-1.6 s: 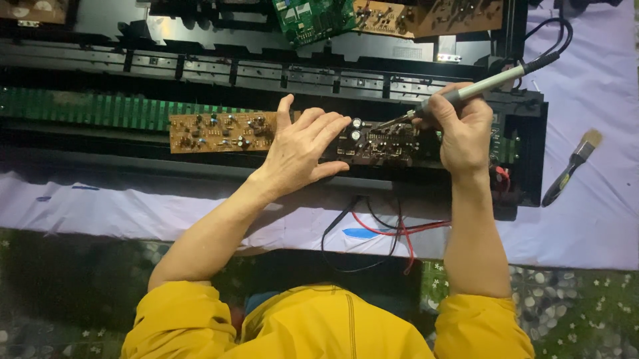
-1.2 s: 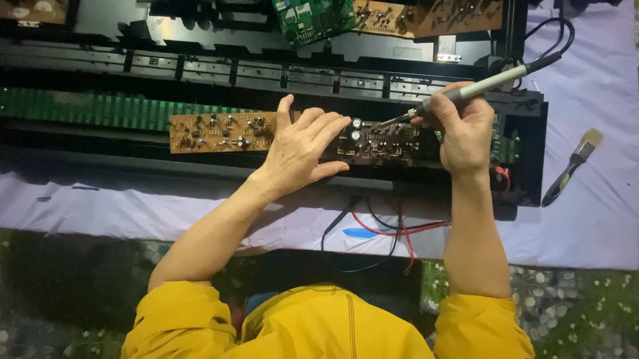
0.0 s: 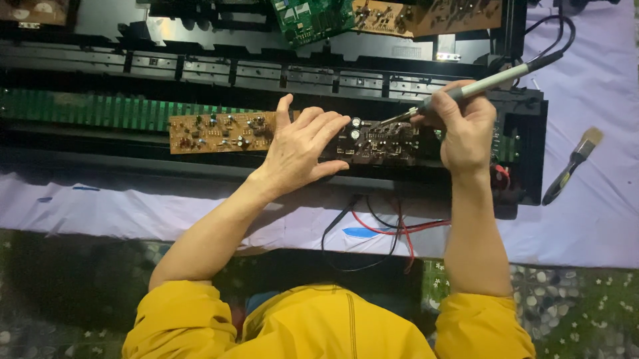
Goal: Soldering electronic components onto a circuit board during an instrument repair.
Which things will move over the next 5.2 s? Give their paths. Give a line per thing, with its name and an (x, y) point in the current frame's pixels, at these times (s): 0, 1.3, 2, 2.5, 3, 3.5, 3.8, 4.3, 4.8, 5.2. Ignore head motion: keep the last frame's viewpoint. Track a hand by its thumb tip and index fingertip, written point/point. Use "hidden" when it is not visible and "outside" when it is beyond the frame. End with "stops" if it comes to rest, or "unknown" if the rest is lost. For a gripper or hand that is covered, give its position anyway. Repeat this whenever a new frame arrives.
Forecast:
right hand: (435, 91)/(436, 94) (444, 89)/(444, 96) (442, 87)/(444, 92) (441, 88)/(445, 91) (441, 86)/(446, 90) (434, 88)/(436, 91) (435, 88)/(439, 90) (447, 87)/(450, 90) (442, 86)/(444, 91) (441, 88)/(441, 94)

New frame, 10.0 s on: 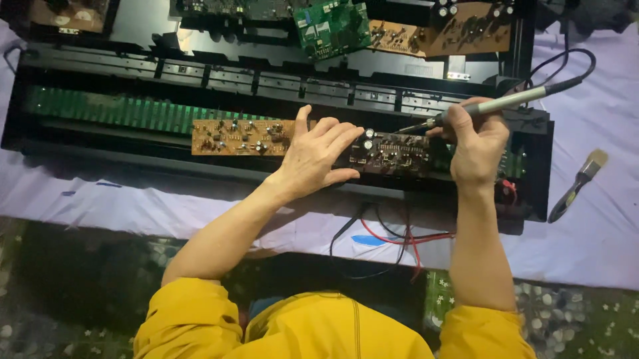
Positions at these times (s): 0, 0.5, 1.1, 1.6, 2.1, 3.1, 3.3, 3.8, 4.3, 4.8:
right hand: (454, 103)/(459, 106) (451, 103)/(457, 107) (445, 106)/(451, 110) (443, 105)/(446, 109) (449, 104)/(450, 110) (448, 108)/(447, 112) (449, 106)/(452, 111) (458, 101)/(459, 108) stops

